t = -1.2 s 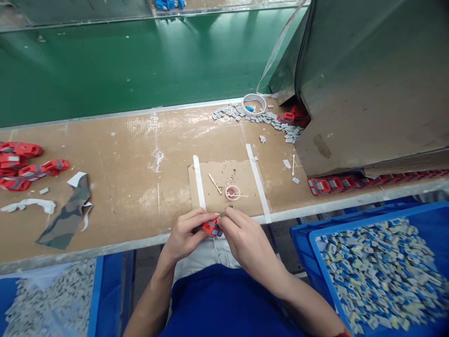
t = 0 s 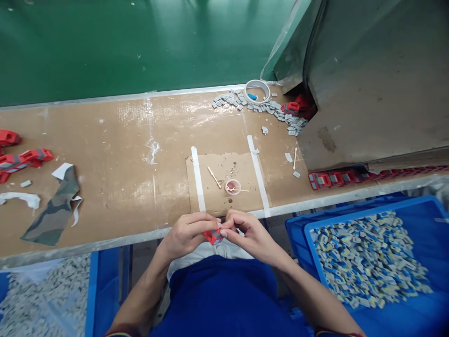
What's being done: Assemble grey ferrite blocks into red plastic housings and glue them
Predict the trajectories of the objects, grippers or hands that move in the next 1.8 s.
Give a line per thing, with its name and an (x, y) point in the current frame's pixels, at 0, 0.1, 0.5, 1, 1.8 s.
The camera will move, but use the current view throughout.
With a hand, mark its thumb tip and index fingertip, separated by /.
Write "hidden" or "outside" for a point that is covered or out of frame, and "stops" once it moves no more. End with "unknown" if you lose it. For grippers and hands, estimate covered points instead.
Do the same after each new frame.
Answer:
red plastic housing: (214, 235) (213, 232) (216, 218) (212, 222) (209, 218)
left hand: (212, 232)/(222, 231) (212, 231)/(217, 228) (210, 231)/(213, 221) (205, 226)/(204, 232) (214, 227)/(217, 210)
right hand: (219, 231)/(224, 237) (219, 230)/(217, 226) (215, 225)/(214, 212) (214, 229)/(213, 222) (220, 222)/(215, 223)

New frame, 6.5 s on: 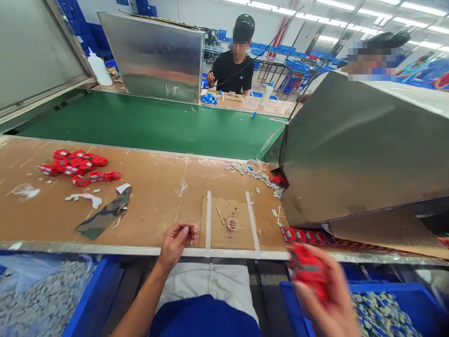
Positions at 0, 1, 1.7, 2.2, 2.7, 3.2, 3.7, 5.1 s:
bunch of red plastic housings: (309, 271) (189, 202) stops
red plastic housing: hidden (193, 223) (215, 234) (215, 236) (217, 237) (217, 238) (216, 236) (212, 237)
thin glue applicator stick: (238, 227) (238, 227) (235, 223) (240, 222) (225, 231) (225, 230) (239, 223) (238, 224)
left hand: (188, 229)/(192, 227) (197, 231)/(196, 213) (217, 238)/(220, 232) (216, 239)/(219, 234) (219, 239)/(219, 236) (218, 239)/(221, 236) (218, 239)/(218, 235) (214, 240)/(215, 229)
right hand: (294, 276)/(299, 251) (199, 226)/(194, 217) (240, 224)/(235, 224) (248, 220)/(246, 225) (231, 232)/(229, 235) (230, 231)/(229, 234) (242, 225)/(240, 227) (272, 213)/(268, 213)

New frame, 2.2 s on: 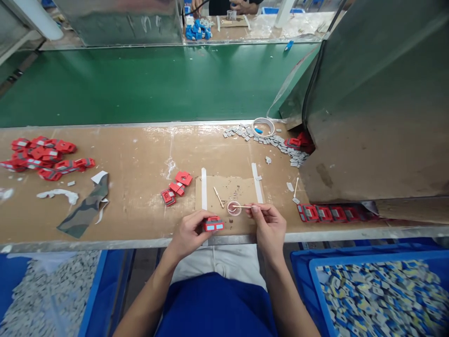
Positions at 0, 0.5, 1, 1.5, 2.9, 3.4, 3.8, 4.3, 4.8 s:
red plastic housing: (213, 224) (215, 225) (215, 226) (213, 225) (207, 229) (210, 236) (210, 237) (212, 239) (214, 248)
thin glue applicator stick: (242, 207) (222, 222) (222, 222) (240, 210) stops
grey ferrite block: (296, 200) (296, 200) (296, 200) (296, 200) hidden (215, 233) (214, 232) (218, 235) hidden
left hand: (213, 228)/(216, 221) (217, 228)/(217, 224) (216, 228)/(219, 224) (215, 228)/(215, 223) (209, 232)/(211, 217) (211, 239)/(216, 223) (213, 240)/(218, 227) (213, 238)/(222, 231) (211, 238)/(222, 242)
right hand: (253, 206)/(250, 209) (229, 224)/(227, 226) (228, 222)/(227, 226) (245, 212)/(241, 215) (286, 189)/(280, 189) (215, 232)/(216, 235) (217, 231)/(218, 240) (221, 238)/(221, 248) (215, 244)/(225, 252)

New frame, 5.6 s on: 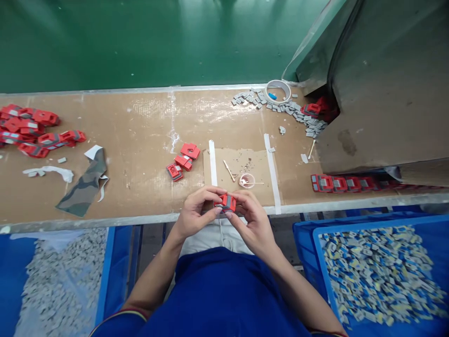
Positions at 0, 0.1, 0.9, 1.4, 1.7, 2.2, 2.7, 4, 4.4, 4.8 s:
red plastic housing: (226, 203) (225, 202) (227, 207) (228, 204) (223, 206) (275, 204) (311, 177) (305, 180) stops
red plastic housing: (175, 171) (175, 171) (175, 171) (175, 171) (175, 171) (175, 171) (175, 171) (212, 195) (218, 193) (219, 196)
left hand: (220, 209)/(223, 205) (219, 207)/(221, 205) (221, 212)/(220, 213) (224, 215)/(226, 194) (226, 213)/(232, 200) (223, 212)/(232, 196) (181, 180)/(182, 176) (215, 197)/(215, 190) (219, 196)/(222, 189) (218, 198)/(221, 192)
right hand: (228, 211)/(225, 197) (226, 211)/(224, 197) (226, 215)/(224, 202) (232, 212)/(230, 197) (233, 212)/(228, 211) (281, 208)/(278, 212) (312, 180)/(310, 178) (258, 184)/(254, 181) (262, 179)/(258, 181) (265, 184)/(262, 188)

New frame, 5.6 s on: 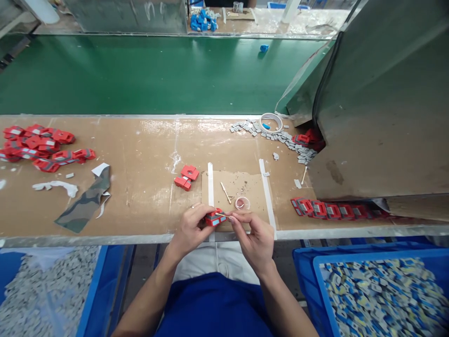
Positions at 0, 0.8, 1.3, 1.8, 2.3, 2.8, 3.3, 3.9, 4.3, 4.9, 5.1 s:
red plastic housing: (215, 218) (214, 216) (212, 215) (212, 215) (219, 235) stops
thin glue applicator stick: (224, 215) (250, 208) stops
grey ferrite block: hidden hidden hidden (294, 159) (264, 241) (223, 234) (222, 234) (223, 231) (234, 231) (222, 230) (223, 232)
left hand: (217, 220)/(220, 215) (214, 218)/(216, 213) (212, 218)/(215, 213) (212, 218)/(215, 212) (217, 237)/(227, 218) (215, 240)/(220, 227) (216, 239)/(222, 228) (217, 237)/(221, 225) (216, 236)/(223, 226) stops
right hand: (232, 217)/(230, 221) (252, 208)/(250, 198) (302, 160)/(296, 160) (298, 165)/(288, 162) (261, 243)/(260, 240) (223, 236)/(222, 234) (222, 233)/(218, 230) (223, 230)/(222, 234) (232, 230)/(232, 237) (226, 231)/(224, 241) (228, 238)/(222, 244)

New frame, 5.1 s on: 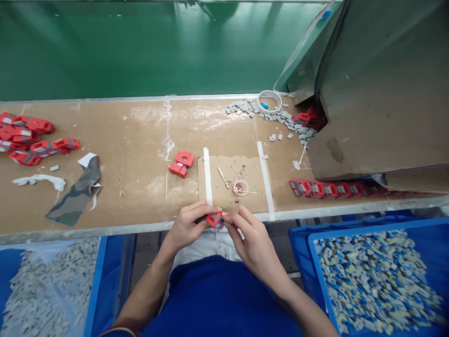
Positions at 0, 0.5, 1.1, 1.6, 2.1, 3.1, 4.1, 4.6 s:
red plastic housing: (215, 220) (219, 221) (216, 218) (216, 224) (215, 220) (216, 216) (215, 216) (307, 163)
left hand: (216, 219)/(222, 213) (218, 221)/(224, 213) (214, 216)/(221, 211) (216, 221)/(225, 218) (212, 223)/(214, 216) (210, 219)/(209, 224) (215, 224)/(222, 214) (180, 170)/(179, 162)
right hand: (227, 222)/(221, 228) (229, 220)/(224, 225) (227, 216)/(223, 222) (219, 222)/(222, 227) (220, 223)/(217, 209) (214, 219)/(211, 211) (221, 219)/(221, 229) (311, 164)/(309, 170)

